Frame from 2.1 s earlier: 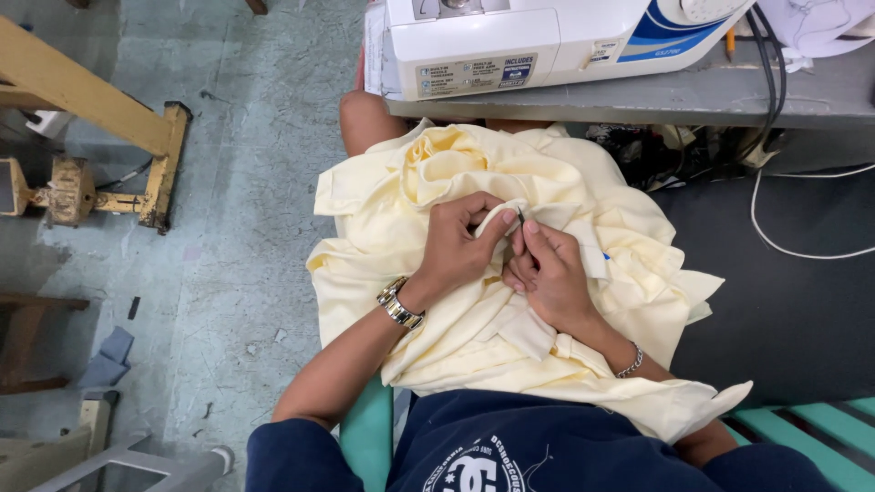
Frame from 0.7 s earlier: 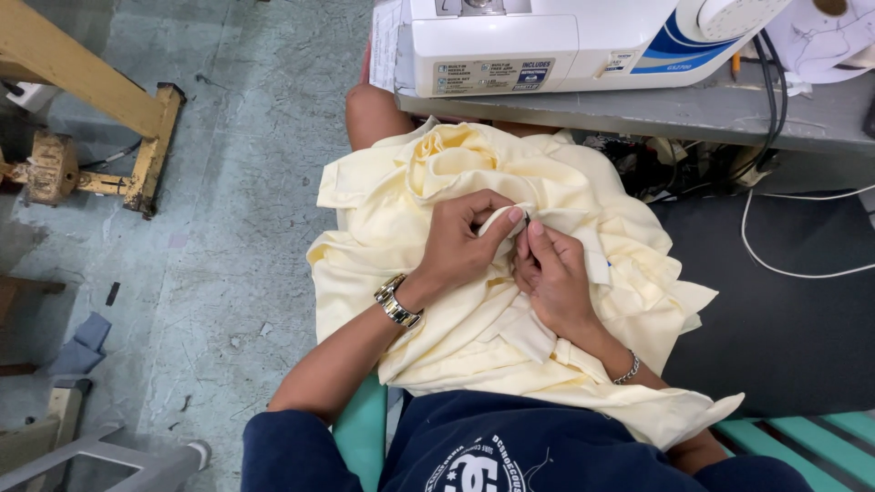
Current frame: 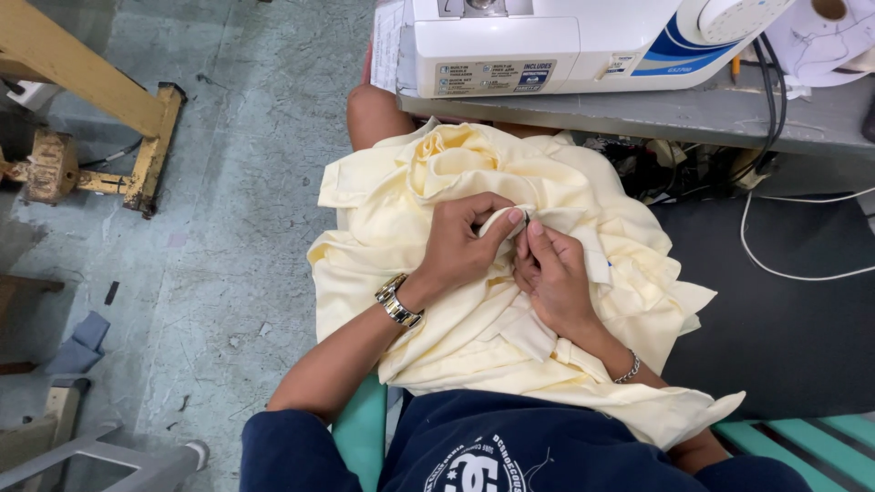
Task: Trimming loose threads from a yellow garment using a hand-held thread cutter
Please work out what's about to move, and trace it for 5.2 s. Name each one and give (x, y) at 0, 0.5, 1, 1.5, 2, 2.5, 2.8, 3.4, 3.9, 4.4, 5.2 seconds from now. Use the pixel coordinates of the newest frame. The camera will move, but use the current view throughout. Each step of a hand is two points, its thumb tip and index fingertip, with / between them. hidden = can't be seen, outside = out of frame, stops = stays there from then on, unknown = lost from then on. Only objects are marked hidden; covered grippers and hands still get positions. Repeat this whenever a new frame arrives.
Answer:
pale yellow shirt: (503, 276) (513, 277) (572, 244) (541, 243) (525, 255) (522, 256) (518, 251) (522, 254) (519, 253) (507, 263) (504, 262)
red thread snips: (529, 235) (608, 237) (567, 300) (523, 367) (498, 370) (495, 367) (493, 365) (481, 355) (483, 269) (525, 266) (521, 257)
left hand: (518, 210)/(524, 216) (513, 201)/(520, 200) outside (441, 114)/(511, 70) (459, 266)/(463, 274) (424, 261)/(427, 258) (372, 246)/(367, 220) (496, 258)/(463, 277) (501, 209)/(488, 215) (509, 229)/(505, 221) (505, 231)/(500, 230)
right hand: (536, 219)/(519, 254) (551, 227)/(590, 232) outside/(869, 275) (523, 383)/(544, 373) (482, 418)/(505, 380) (479, 408)/(503, 378) (477, 406)/(501, 377) (470, 392)/(498, 364) (481, 274)/(497, 281) (537, 237)/(506, 275) (530, 237)/(494, 256)

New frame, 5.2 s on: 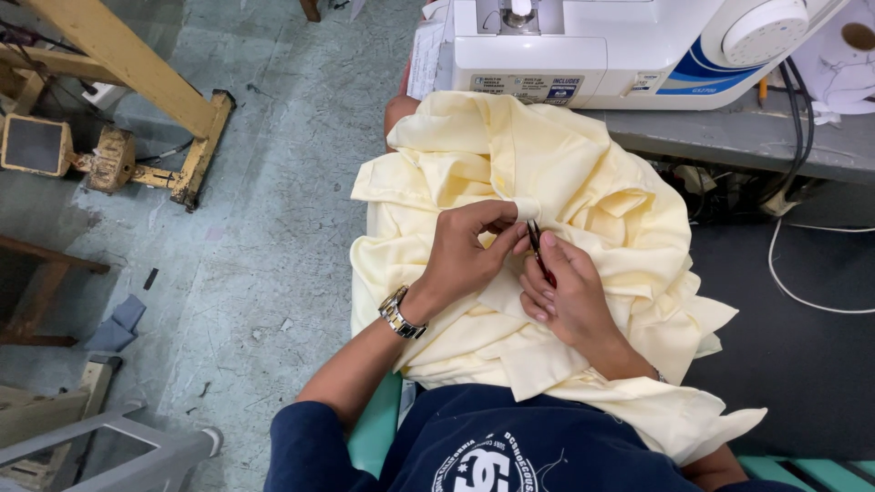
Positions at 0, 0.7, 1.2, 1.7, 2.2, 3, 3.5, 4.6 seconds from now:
pale yellow shirt: (522, 256) (523, 256) (526, 238) (519, 237) (525, 246) (522, 247) stops

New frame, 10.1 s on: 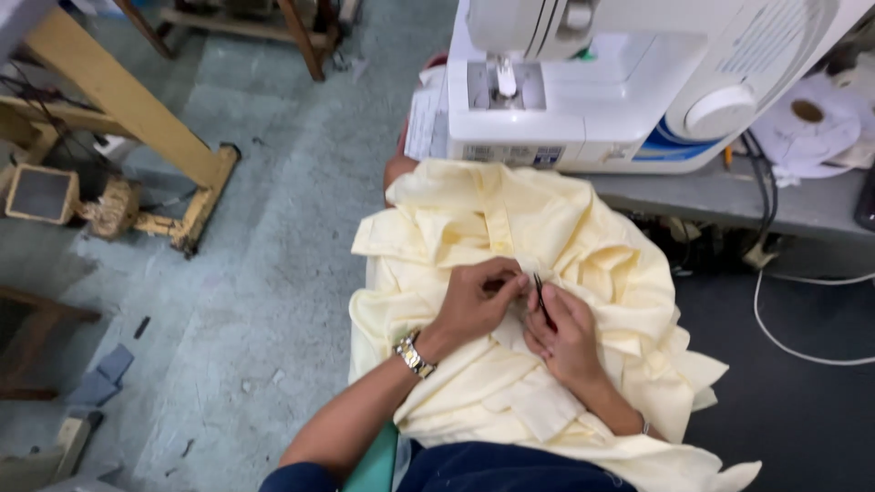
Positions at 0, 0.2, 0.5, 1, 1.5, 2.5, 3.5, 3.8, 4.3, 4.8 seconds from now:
pale yellow shirt: (517, 314) (523, 310) (523, 303) (525, 302) (519, 311) (520, 309) (515, 305) (514, 304) (507, 301) (502, 302)
red thread snips: (543, 302) (572, 307) (562, 307) (562, 297) (561, 299) (562, 328) (548, 316) (549, 312) (594, 347) (574, 355)
left hand: (525, 278)/(524, 275) (530, 281)/(526, 286) (539, 293)/(532, 301) (543, 302)/(524, 307) (535, 291)/(524, 298) (528, 287)/(527, 288) (539, 297)/(541, 284) (536, 297)/(538, 286) (512, 300)/(512, 310) (528, 321)/(526, 334)
right hand: (552, 289)/(533, 306) (554, 301)/(552, 309) (543, 300)/(546, 320) (545, 292)/(541, 310) (545, 293)/(541, 308) (579, 308)/(536, 326) (554, 308)/(532, 330) (553, 305)/(536, 331) (573, 359)/(572, 339) (551, 370)/(560, 345)

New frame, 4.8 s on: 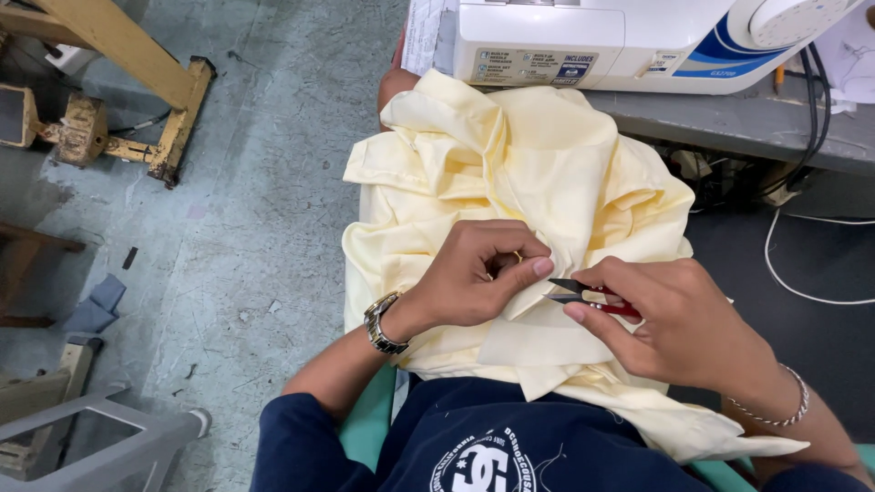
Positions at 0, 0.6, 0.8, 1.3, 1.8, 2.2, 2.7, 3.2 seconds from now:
red thread snips: (597, 298) (592, 303) (595, 303) (594, 301) (599, 295) (600, 280) (587, 280) (542, 284)
left hand: (552, 261)/(547, 275) (561, 283)/(554, 295) (563, 285)/(553, 297) (564, 288)/(554, 300) (558, 274)/(553, 286) (543, 249)/(551, 255) (545, 254)/(544, 264) (509, 240)/(515, 228)
right hand: (571, 314)/(582, 287) (568, 319)/(588, 312) (570, 318)/(588, 313) (572, 314)/(587, 316) (573, 310)/(586, 302) (561, 274)/(562, 279) (547, 276)/(558, 280) (523, 278)/(531, 274)

